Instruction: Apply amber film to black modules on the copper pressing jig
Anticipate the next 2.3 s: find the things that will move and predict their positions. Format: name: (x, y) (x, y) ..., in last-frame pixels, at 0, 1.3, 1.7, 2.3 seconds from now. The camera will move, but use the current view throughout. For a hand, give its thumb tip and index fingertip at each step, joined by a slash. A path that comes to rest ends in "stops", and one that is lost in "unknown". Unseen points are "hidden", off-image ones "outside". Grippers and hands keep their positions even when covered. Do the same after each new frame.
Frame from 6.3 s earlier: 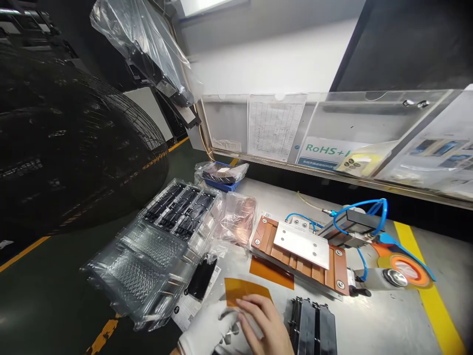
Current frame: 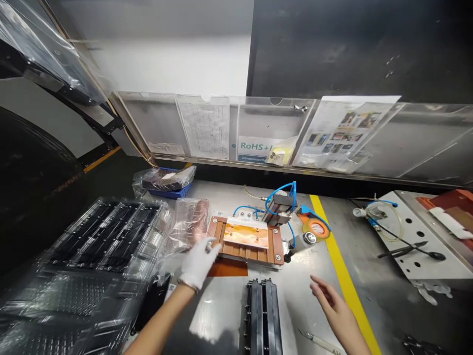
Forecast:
black module with white panel: (252, 318) (245, 260) (246, 239) (246, 236)
left hand: (222, 251)/(219, 246) (248, 266)/(242, 261) (245, 254)/(244, 250) (255, 252)/(255, 235)

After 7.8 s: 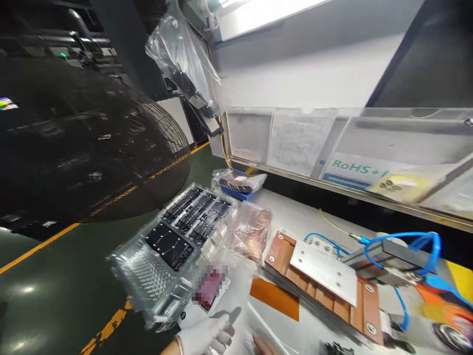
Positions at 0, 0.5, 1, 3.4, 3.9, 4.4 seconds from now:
amber film sheet: hidden (279, 315) (255, 348) hidden hidden outside

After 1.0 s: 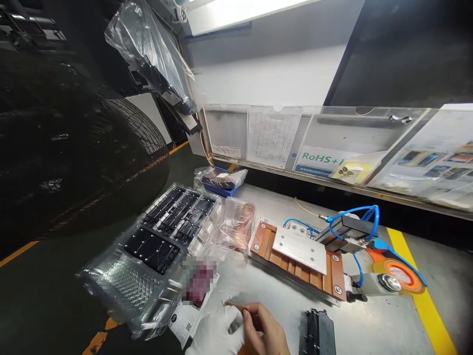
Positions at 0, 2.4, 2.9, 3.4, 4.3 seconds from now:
amber film sheet: (245, 330) hidden hidden outside (310, 279)

